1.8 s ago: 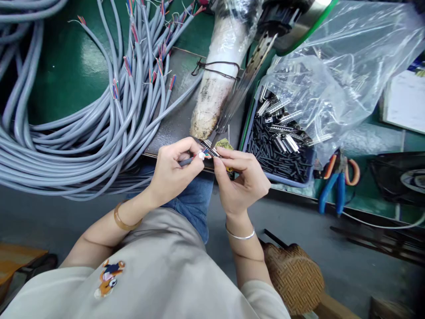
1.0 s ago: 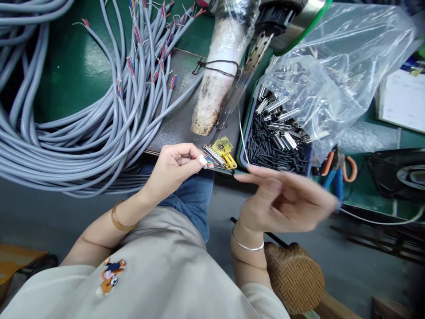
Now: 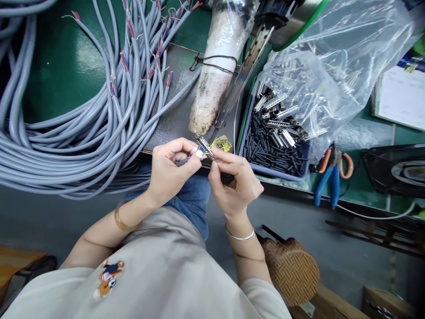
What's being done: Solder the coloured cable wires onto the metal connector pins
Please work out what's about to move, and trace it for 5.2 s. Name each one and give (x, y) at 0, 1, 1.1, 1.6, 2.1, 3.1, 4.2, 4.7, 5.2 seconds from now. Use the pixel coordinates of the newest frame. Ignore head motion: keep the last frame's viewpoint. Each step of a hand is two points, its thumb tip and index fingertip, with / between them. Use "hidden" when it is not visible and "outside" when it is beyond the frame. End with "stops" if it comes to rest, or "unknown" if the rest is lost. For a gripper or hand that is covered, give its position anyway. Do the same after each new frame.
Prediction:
right hand: (248, 163)/(248, 168) (249, 159)/(249, 165) (249, 159)/(249, 165) (249, 156)/(250, 162) (247, 159)/(248, 165) (248, 155)/(249, 158) (251, 166)/(252, 170) (250, 166)/(251, 171) (246, 167)/(247, 170)

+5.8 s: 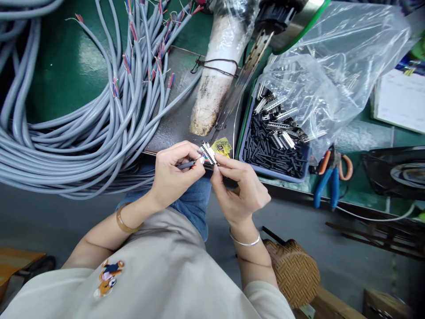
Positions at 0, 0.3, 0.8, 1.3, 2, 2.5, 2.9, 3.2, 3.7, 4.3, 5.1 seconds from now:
grey cable with metal connector: (208, 155) (209, 150) (209, 147) (209, 151) (210, 147) (207, 153) (207, 159) (206, 161) (206, 162) (207, 164) (203, 161)
thin solder wire: (234, 135) (229, 133) (228, 134) (236, 130) (228, 133) (232, 133) (266, 153) (238, 134) (238, 136) (240, 136) (254, 140)
left hand: (237, 162)/(237, 167) (236, 156)/(239, 160) (237, 152)/(237, 157) (236, 153)/(235, 160) (236, 151)/(236, 159) (234, 155)/(234, 161) (233, 164)/(233, 170) (234, 168)/(237, 174) (235, 170)/(239, 177) (236, 173)/(237, 180) (235, 167)/(233, 171)
right hand: (249, 168)/(250, 173) (251, 161)/(251, 166) (251, 157)/(252, 160) (252, 161)/(252, 168) (250, 155)/(249, 163) (247, 159)/(248, 170) (281, 193)/(283, 184) (249, 174)/(249, 177) (247, 175)/(245, 179) (246, 175)/(246, 181) (291, 171)/(295, 167)

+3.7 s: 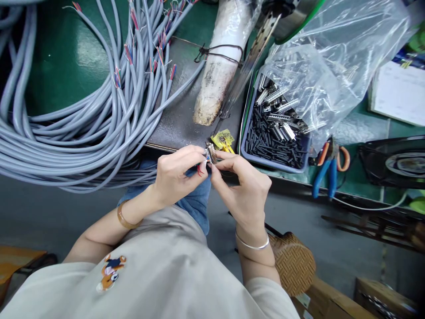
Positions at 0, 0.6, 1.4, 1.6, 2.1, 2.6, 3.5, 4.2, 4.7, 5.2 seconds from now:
grey cable with metal connector: (210, 154) (210, 156) (207, 153) (208, 149) (213, 139) (214, 138) (212, 144) (218, 164) (217, 165) (215, 159)
thin solder wire: (242, 127) (243, 127) (258, 130) (238, 128) (237, 118) (241, 117) (237, 121) (234, 131) stops
left hand: (239, 161)/(242, 168) (240, 165)/(241, 172) (238, 158)/(236, 163) (239, 155)/(237, 158) (241, 145)/(241, 149) (243, 142)/(239, 150) (241, 148)/(240, 152) (247, 175)/(248, 173) (247, 173)/(246, 172) (243, 168)/(245, 166)
right hand: (251, 166)/(249, 170) (249, 167)/(249, 172) (295, 160)/(299, 155) (287, 164)/(312, 152) (254, 150)/(255, 150) (255, 149)/(255, 156) (253, 154)/(253, 158) (267, 176)/(273, 181) (263, 177)/(270, 182) unknown

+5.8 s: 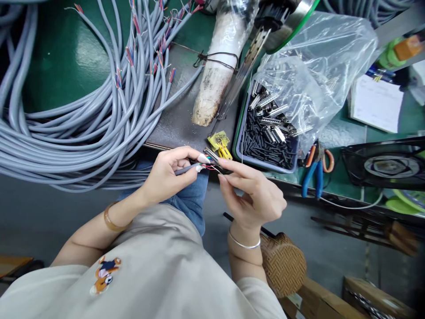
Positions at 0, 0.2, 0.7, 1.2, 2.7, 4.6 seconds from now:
grey cable with metal connector: (211, 160) (207, 164) (211, 158) (207, 149) (211, 136) (211, 142)
thin solder wire: (235, 133) (234, 133) (243, 131) (233, 126) (235, 117) (249, 134)
left hand: (238, 170)/(243, 164) (239, 170)/(241, 165) (247, 163)/(239, 163) (243, 157)/(233, 155) (241, 142)/(240, 145) (239, 149)/(240, 153)
right hand: (253, 175)/(256, 183) (248, 173)/(249, 180) (275, 162)/(279, 167) (250, 160)/(251, 165) (249, 147)/(252, 152) (287, 157)/(291, 147)

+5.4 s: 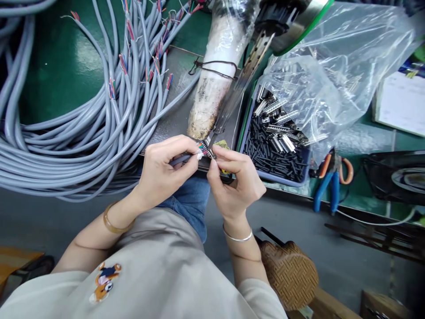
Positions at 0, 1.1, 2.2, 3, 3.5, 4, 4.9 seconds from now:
grey cable with metal connector: (206, 149) (204, 180) (190, 197) (218, 211) (190, 178) (196, 168) (197, 175)
thin solder wire: (236, 127) (253, 155) (248, 155) (239, 93) (248, 115) (224, 128) (231, 134)
small black sleeve tube: hidden hidden hidden (241, 141) (281, 136) (205, 173) hidden
left hand: (236, 155)/(238, 162) (235, 189)/(237, 193) (237, 213)/(236, 191) (255, 222)/(248, 223) (241, 197)/(232, 194) (245, 189)/(232, 185) (234, 197)/(233, 185)
right hand: (247, 161)/(249, 166) (276, 198)/(276, 200) (281, 207)/(274, 203) (291, 152)/(290, 151) (332, 146)/(328, 151) (256, 180)/(251, 180) (248, 190)/(251, 189)

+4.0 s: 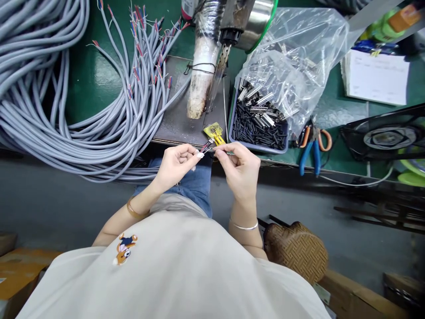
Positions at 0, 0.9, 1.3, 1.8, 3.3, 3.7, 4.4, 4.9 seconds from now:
grey cable with metal connector: (207, 146) (208, 152) (208, 153) (205, 152) (203, 138) (202, 138) (205, 131) (207, 129)
thin solder wire: (225, 113) (230, 116) (242, 113) (223, 114) (227, 117) (230, 113) (219, 117) (220, 115)
left hand: (245, 156)/(235, 159) (238, 167)/(236, 158) (237, 165)/(237, 159) (236, 166)/(242, 167) (233, 142)/(234, 147) (231, 143)/(233, 148) (231, 134)/(233, 138) (232, 130)/(233, 135)
right hand: (252, 150)/(249, 152) (247, 155)/(250, 157) (264, 152)/(266, 148) (242, 153)/(245, 161) (260, 143)/(257, 141) (258, 145)/(253, 141) (250, 137)/(255, 142) (249, 136)/(255, 140)

